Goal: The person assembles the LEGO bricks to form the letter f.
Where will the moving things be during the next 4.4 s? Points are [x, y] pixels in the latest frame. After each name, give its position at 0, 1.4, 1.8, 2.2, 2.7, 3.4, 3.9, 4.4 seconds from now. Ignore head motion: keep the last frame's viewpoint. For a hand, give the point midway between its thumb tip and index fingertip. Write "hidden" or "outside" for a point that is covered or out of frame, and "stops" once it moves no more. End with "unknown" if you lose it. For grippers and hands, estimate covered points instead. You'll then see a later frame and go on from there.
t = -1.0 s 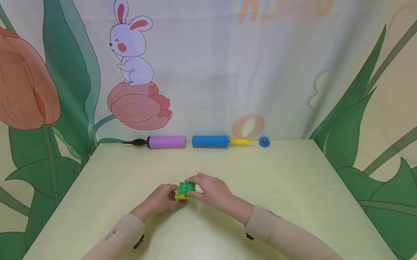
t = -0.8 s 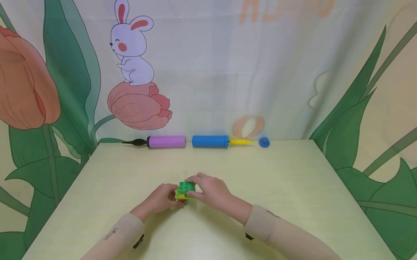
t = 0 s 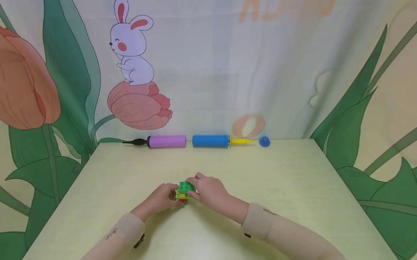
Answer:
multicolored LEGO brick assembly: [184, 193] [186, 192] [192, 190] [195, 182] [199, 180] [203, 183] [205, 184] [203, 188]
left hand: [184, 195] [185, 194] [189, 192] [190, 193] [195, 190] [199, 193] stops
right hand: [189, 183] [194, 184] [197, 179] [201, 172] [206, 168] [211, 171] [212, 172] [210, 175]

